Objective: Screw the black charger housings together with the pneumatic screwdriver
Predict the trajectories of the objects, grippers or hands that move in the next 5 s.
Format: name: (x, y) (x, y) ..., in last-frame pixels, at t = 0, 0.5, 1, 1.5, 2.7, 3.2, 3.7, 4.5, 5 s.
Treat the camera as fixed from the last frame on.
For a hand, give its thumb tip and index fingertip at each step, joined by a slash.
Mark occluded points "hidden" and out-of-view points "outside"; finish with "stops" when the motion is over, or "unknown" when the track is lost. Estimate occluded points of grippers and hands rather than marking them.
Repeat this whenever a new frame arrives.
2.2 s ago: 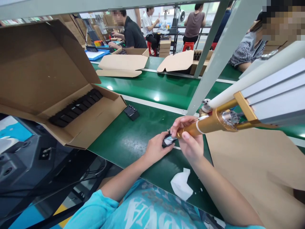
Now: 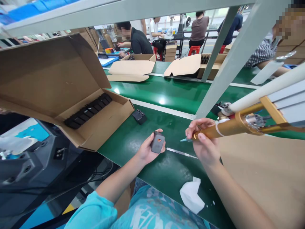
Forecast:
gold pneumatic tool with blue tip: (241, 123) (244, 123) (242, 124) (241, 122) (230, 122) (243, 120) (239, 123) (237, 130) (237, 130)
black charger housing: (158, 142) (156, 140) (145, 121) (142, 117) (148, 86) stops
black charger housing: (139, 116) (139, 116) (139, 116) (139, 114) (142, 84) stops
black charger housing: hidden hidden (191, 101) (191, 101) (191, 101) (166, 103) (153, 138) (170, 147) (172, 149)
left hand: (155, 132)/(162, 132) (154, 131)/(159, 132) (152, 125)/(152, 119) (149, 122)/(144, 109) (175, 102)/(169, 87) (167, 118)/(170, 102) (157, 145)/(159, 129) (169, 151)/(168, 143) (170, 153)/(170, 145)
right hand: (199, 134)/(199, 122) (200, 134)/(200, 123) (200, 133)/(199, 123) (200, 132)/(200, 122) (202, 128)/(201, 119) (201, 129)/(201, 120) (198, 131)/(200, 121) (194, 140)/(194, 130) (195, 141)/(193, 134)

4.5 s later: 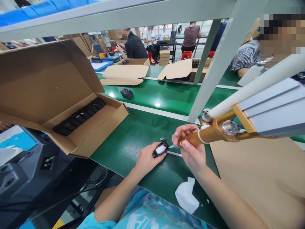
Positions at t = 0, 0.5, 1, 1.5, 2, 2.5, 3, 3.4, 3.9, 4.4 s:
black charger housing: (161, 149) (162, 151) (166, 149) (171, 151) (171, 151) (167, 149) (151, 145) (142, 148) stops
left hand: (164, 153)/(163, 145) (165, 155)/(164, 147) (168, 154)/(167, 144) (173, 156)/(174, 146) (173, 155)/(173, 145) (172, 154)/(170, 144) (156, 152)/(157, 141) (150, 153)/(151, 142) (151, 147)/(156, 139) (151, 148)/(152, 143)

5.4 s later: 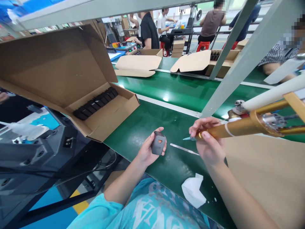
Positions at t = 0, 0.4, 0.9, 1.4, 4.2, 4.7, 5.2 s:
gold pneumatic tool with blue tip: (256, 123) (256, 119) (258, 115) (270, 106) hidden hidden hidden
black charger housing: (158, 144) (161, 145) (162, 126) (167, 112) (156, 89) stops
left hand: (156, 132)/(163, 129) (156, 133)/(164, 128) (160, 117)/(160, 113) (169, 98)/(174, 93) unknown
right hand: (203, 133)/(204, 123) (205, 129)/(207, 120) (207, 126)/(210, 118) (213, 122)/(215, 115) unknown

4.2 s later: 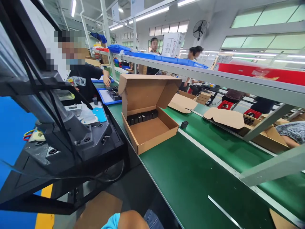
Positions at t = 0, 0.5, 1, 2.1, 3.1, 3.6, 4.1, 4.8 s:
bunch of black charger housings: (153, 114) (153, 114) (150, 114) (149, 116) (146, 126) (146, 126) (160, 115) (179, 138)

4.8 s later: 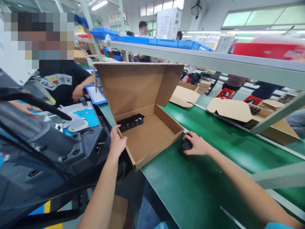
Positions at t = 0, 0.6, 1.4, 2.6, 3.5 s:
bunch of black charger housings: (186, 146) (182, 143) (176, 138) stops
bunch of black charger housings: (124, 125) (124, 125) (126, 123) (170, 154) (173, 162)
left hand: (126, 137)/(121, 125) (118, 124)/(108, 121) (119, 120)/(113, 108) stops
right hand: (185, 152)/(183, 142) (140, 126)/(141, 117) (121, 126)/(129, 117) (166, 158)/(161, 145) (136, 127)/(138, 116)

